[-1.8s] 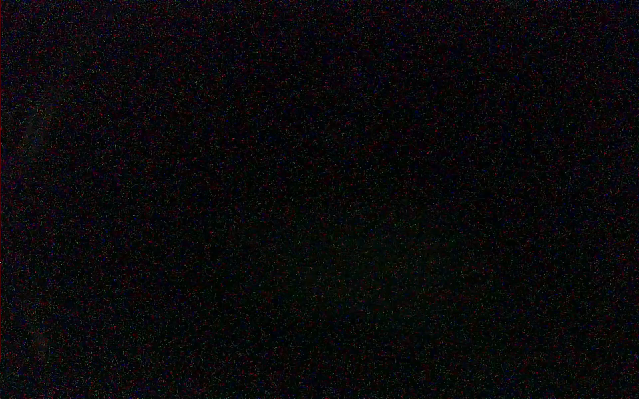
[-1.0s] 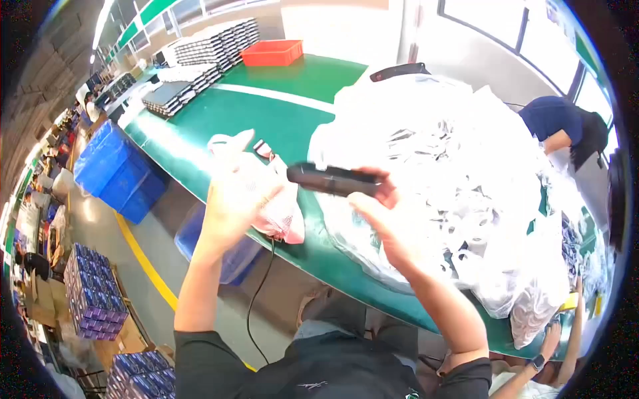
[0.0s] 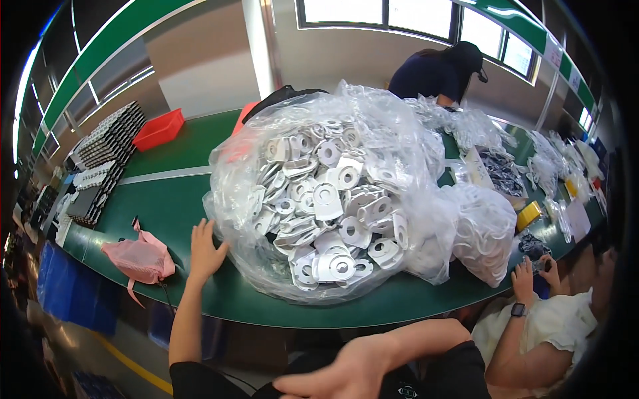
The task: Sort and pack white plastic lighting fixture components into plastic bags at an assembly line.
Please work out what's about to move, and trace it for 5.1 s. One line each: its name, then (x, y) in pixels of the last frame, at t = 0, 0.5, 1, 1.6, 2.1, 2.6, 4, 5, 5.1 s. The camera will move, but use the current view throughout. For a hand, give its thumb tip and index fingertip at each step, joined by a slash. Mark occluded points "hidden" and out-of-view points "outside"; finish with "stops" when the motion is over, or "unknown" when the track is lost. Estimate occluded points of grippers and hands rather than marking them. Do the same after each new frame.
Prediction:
black plastic cover: (196, 247) (188, 252) (181, 256) stops
small translucent bag of white plastic parts: (431, 237) (431, 237) (431, 237) (431, 237) (431, 237) (431, 237) (445, 240) (418, 281) (422, 281)
left hand: (226, 244)/(210, 220) (185, 240)/(179, 223) (252, 200)/(234, 183) (253, 197)/(238, 191) (231, 335)/(326, 304) (375, 326)/(385, 324) (421, 265)/(410, 247) (397, 311)/(404, 284) (405, 310)/(413, 276)
right hand: (288, 391)/outside (319, 384)/outside (357, 272)/(360, 244) (382, 221)/(397, 191) (513, 377)/(496, 337) (458, 251)/(461, 240) (471, 262)/(473, 253) (468, 248)/(466, 249) (474, 254)/(472, 254)

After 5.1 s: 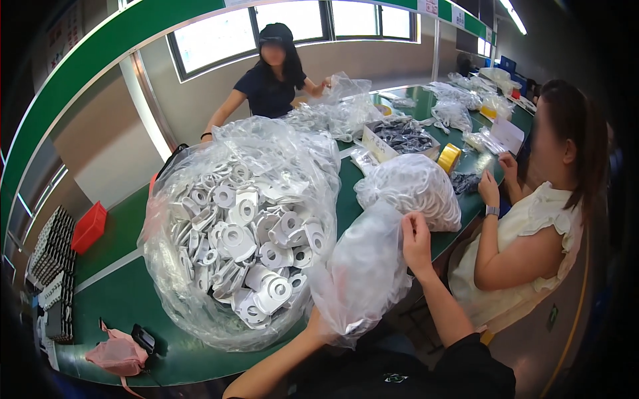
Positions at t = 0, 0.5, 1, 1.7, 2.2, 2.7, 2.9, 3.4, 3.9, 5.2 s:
small translucent bag of white plastic parts: (360, 272) (374, 265) (350, 223) (342, 219) (360, 205) (348, 188) (349, 188) (355, 193) stops
knotted clear bag of white plastic rings: (413, 192) (413, 192) (413, 192) (420, 191) (425, 190) (421, 203) (417, 209) stops
left hand: (362, 305)/(349, 272) (384, 288)/(361, 245) (368, 263)/(330, 230) (356, 268)/(352, 248) (379, 265)/(374, 231) (365, 208)/(351, 179) (364, 213)/(355, 186) (385, 254)/(384, 248) (382, 252)/(381, 249) (386, 253)/(390, 249)
right hand: (404, 222)/(403, 223) (411, 227)/(409, 232) (372, 155)/(370, 160) (381, 183)/(383, 174) (395, 178)/(402, 172) (413, 219)/(415, 218) (412, 245)/(416, 243) (408, 253)/(411, 250) (397, 256)/(400, 250) (400, 252)/(402, 248)

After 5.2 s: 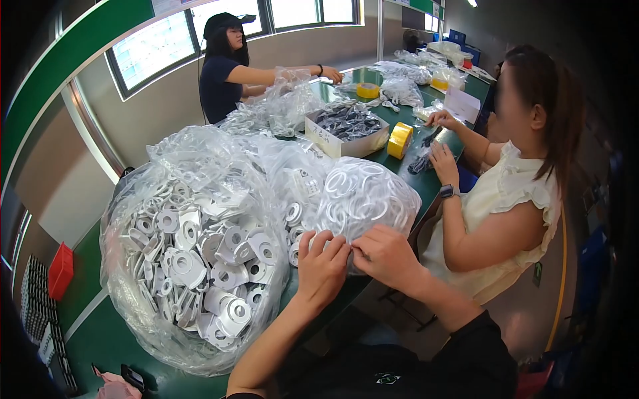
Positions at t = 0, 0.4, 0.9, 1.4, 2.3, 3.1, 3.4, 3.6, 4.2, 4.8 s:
left hand: (345, 252)/(347, 248) (344, 252)/(345, 246) (344, 251)/(343, 245) (338, 253)/(341, 248) (342, 255)/(338, 249) (339, 253)/(337, 251) stops
right hand: (359, 250)/(360, 246) (356, 248)/(357, 245) (354, 247)/(355, 244) (354, 252)/(354, 247) (348, 243)/(348, 243) (348, 247)/(349, 242) (351, 255)/(352, 251) (349, 256)/(350, 252) (347, 253)/(347, 250) (341, 253)/(345, 249)

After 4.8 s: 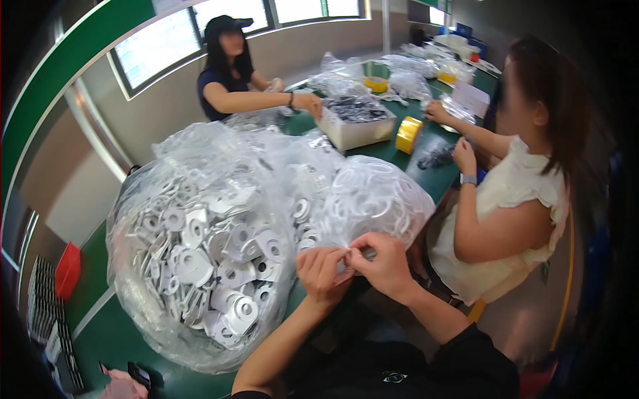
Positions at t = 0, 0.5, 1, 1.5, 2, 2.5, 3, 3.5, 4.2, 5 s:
knotted clear bag of white plastic rings: (375, 204) (383, 204) (390, 204) (398, 204) (376, 206) (377, 208) (368, 206) (364, 208) (376, 206) (378, 210)
left hand: (350, 257)/(344, 253) (377, 231)/(370, 238) (380, 232)/(367, 239) (357, 250)/(352, 246) (350, 251)/(347, 244) (349, 255)/(348, 251) (361, 249)/(358, 240) (362, 247)/(359, 246) (351, 249)/(347, 246) (347, 252)/(343, 248)
right hand: (352, 254)/(356, 249) (362, 239)/(358, 227) (375, 220)/(378, 216) (365, 243)/(368, 239) (358, 246)/(362, 242) (357, 250)/(360, 247) (366, 238)/(368, 235) (370, 237)/(374, 234) (357, 243)/(358, 241) (353, 251)/(356, 248)

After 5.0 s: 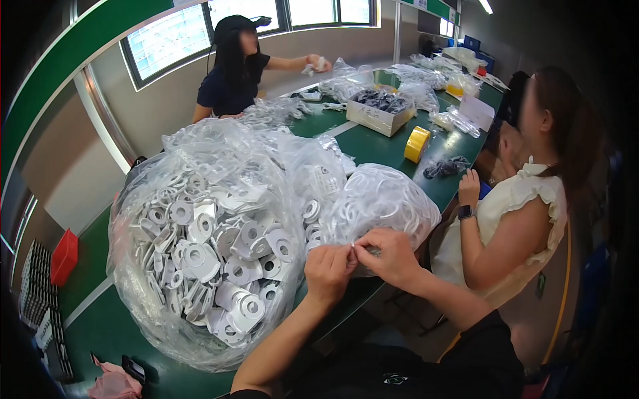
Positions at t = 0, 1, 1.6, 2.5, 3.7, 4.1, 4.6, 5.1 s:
right hand: (358, 250)/(361, 248) (361, 251)/(360, 245) (356, 252)/(359, 248) (355, 248)/(358, 248) (353, 250)/(359, 248) (357, 250)/(360, 246) (354, 251)/(360, 248) (367, 239)/(370, 238)

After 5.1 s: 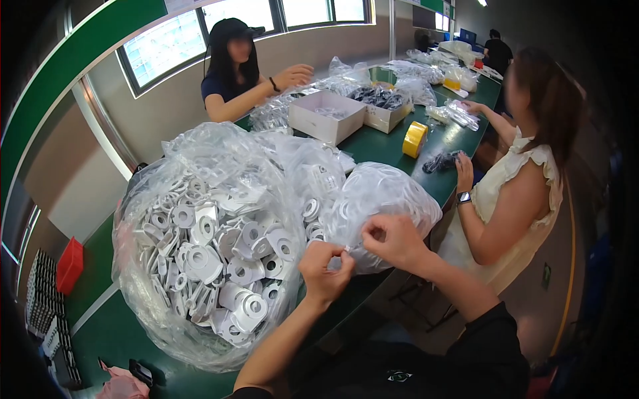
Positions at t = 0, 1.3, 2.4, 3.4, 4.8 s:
knotted clear bag of white plastic rings: (384, 209) (377, 214) (380, 211) (380, 211) (381, 197)
left hand: (344, 256)/(342, 254) (337, 260)/(341, 260) (345, 261)/(342, 256) (345, 262)/(342, 260) (345, 262)/(334, 230)
right hand: (367, 238)/(370, 237) (360, 252)/(361, 246) (357, 260)/(360, 256) (357, 259)/(353, 254) (368, 252)/(368, 245)

